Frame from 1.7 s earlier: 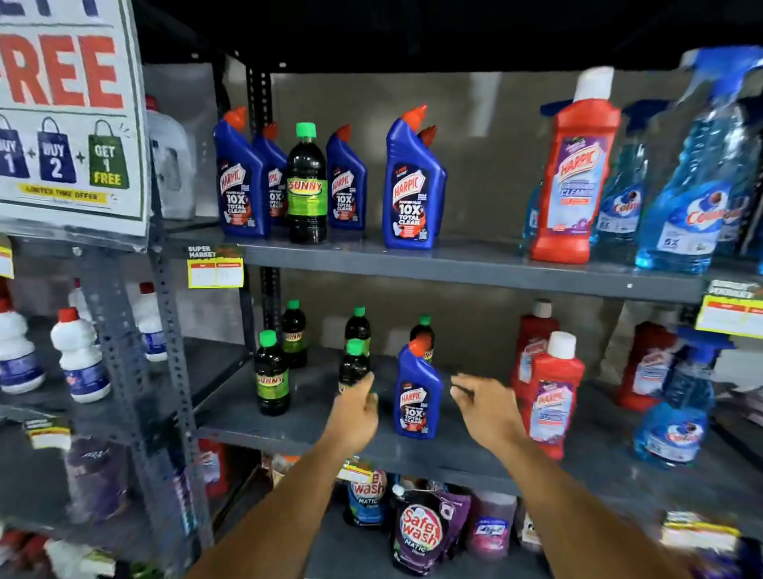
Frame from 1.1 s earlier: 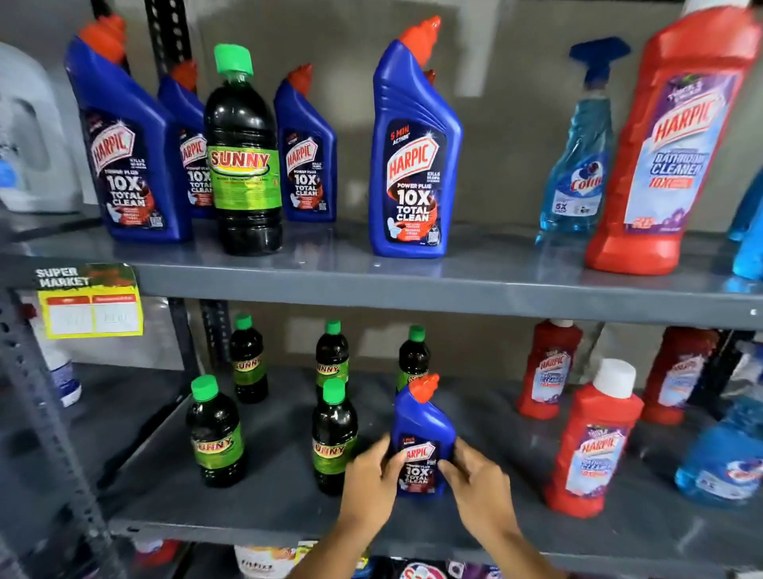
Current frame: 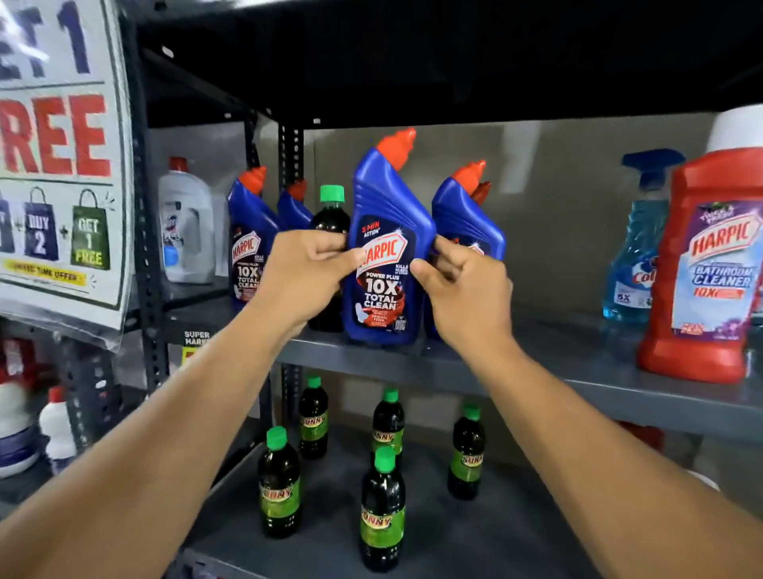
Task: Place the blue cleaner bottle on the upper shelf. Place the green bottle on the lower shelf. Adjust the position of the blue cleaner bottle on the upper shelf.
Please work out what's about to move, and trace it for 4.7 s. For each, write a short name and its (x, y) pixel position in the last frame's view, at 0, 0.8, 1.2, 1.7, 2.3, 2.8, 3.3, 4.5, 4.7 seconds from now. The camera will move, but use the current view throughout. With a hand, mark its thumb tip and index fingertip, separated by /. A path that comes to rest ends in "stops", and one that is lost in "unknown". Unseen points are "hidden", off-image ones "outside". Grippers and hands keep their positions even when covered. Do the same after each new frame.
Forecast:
blue Harpic cleaner bottle: (385, 248) (380, 256) (380, 256) (380, 256) (380, 256) (380, 256) (380, 256) (381, 255) (351, 253)
dark Sunny bottle with green cap: (330, 245) (330, 245) (314, 262) (247, 322) (449, 539) (473, 527) (477, 528) (477, 539) (477, 539)
left hand: (364, 254)/(371, 250) (319, 275)/(306, 249) (316, 295)/(318, 272) (239, 388)/(250, 339) outside/(444, 543) (476, 572)/(470, 527) outside/(476, 528) (337, 293)/(343, 284) (312, 291)/(317, 279)
right hand: (412, 264)/(429, 235) (362, 301)/(361, 273) (309, 325)/(310, 294) (265, 368)/(277, 313) outside/(466, 532) (487, 572)/(486, 525) (491, 573)/(495, 523) (391, 313)/(402, 296) (365, 312)/(382, 283)

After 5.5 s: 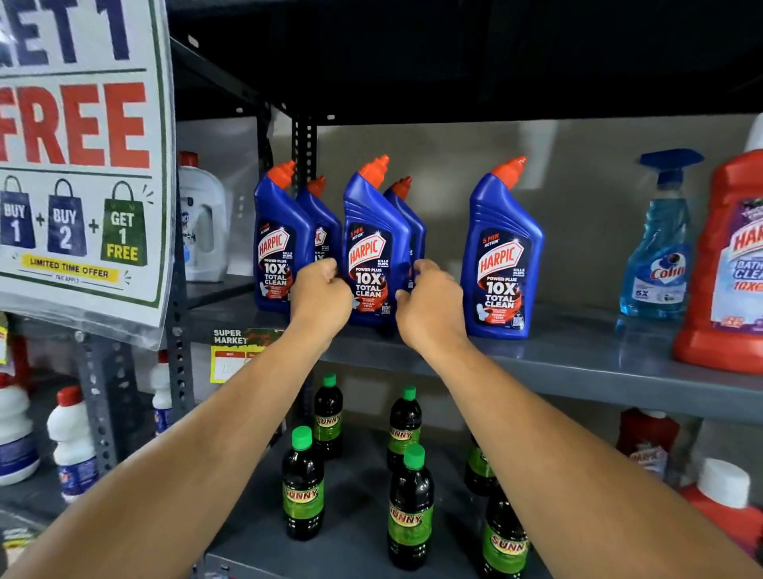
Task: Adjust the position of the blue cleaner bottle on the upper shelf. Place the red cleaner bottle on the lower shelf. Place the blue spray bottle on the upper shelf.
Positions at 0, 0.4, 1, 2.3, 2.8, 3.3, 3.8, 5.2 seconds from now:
blue Harpic cleaner bottle: (374, 248) (386, 262) stops
red Harpic bathroom cleaner bottle: (731, 254) (731, 254) (692, 238) outside outside outside stops
left hand: (334, 286)/(343, 261) (504, 243)/(497, 204) (696, 278)/(713, 291) outside outside outside outside outside
right hand: (401, 292)/(411, 270) (601, 215)/(615, 173) (759, 286)/(747, 271) outside outside outside outside outside

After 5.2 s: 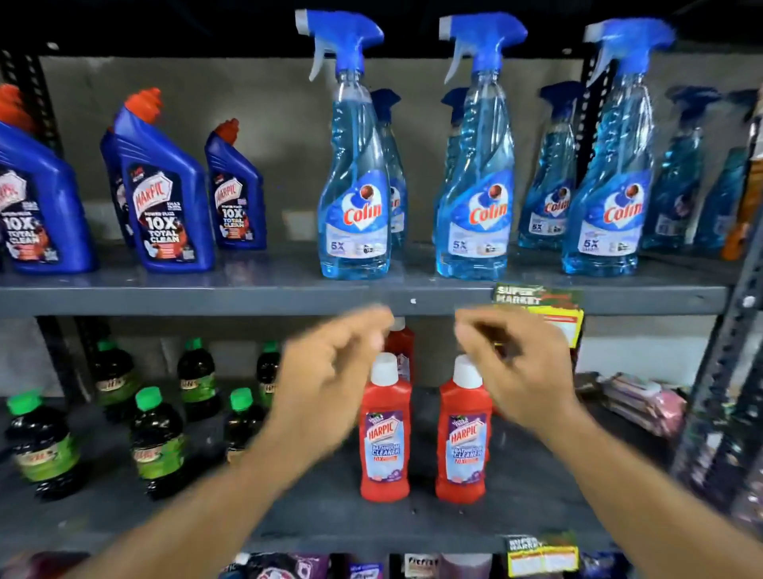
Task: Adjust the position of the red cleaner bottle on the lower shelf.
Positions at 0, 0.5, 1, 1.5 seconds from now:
red Harpic bathroom cleaner bottle: (464, 432) (481, 428) (540, 423) (542, 425)
left hand: (378, 335)/(394, 313) (475, 472)/(474, 445) (545, 469)/(526, 435) (478, 484)/(477, 432)
right hand: (461, 323)/(455, 305) (488, 451)/(491, 422) (545, 443)/(546, 418) (537, 441)/(553, 412)

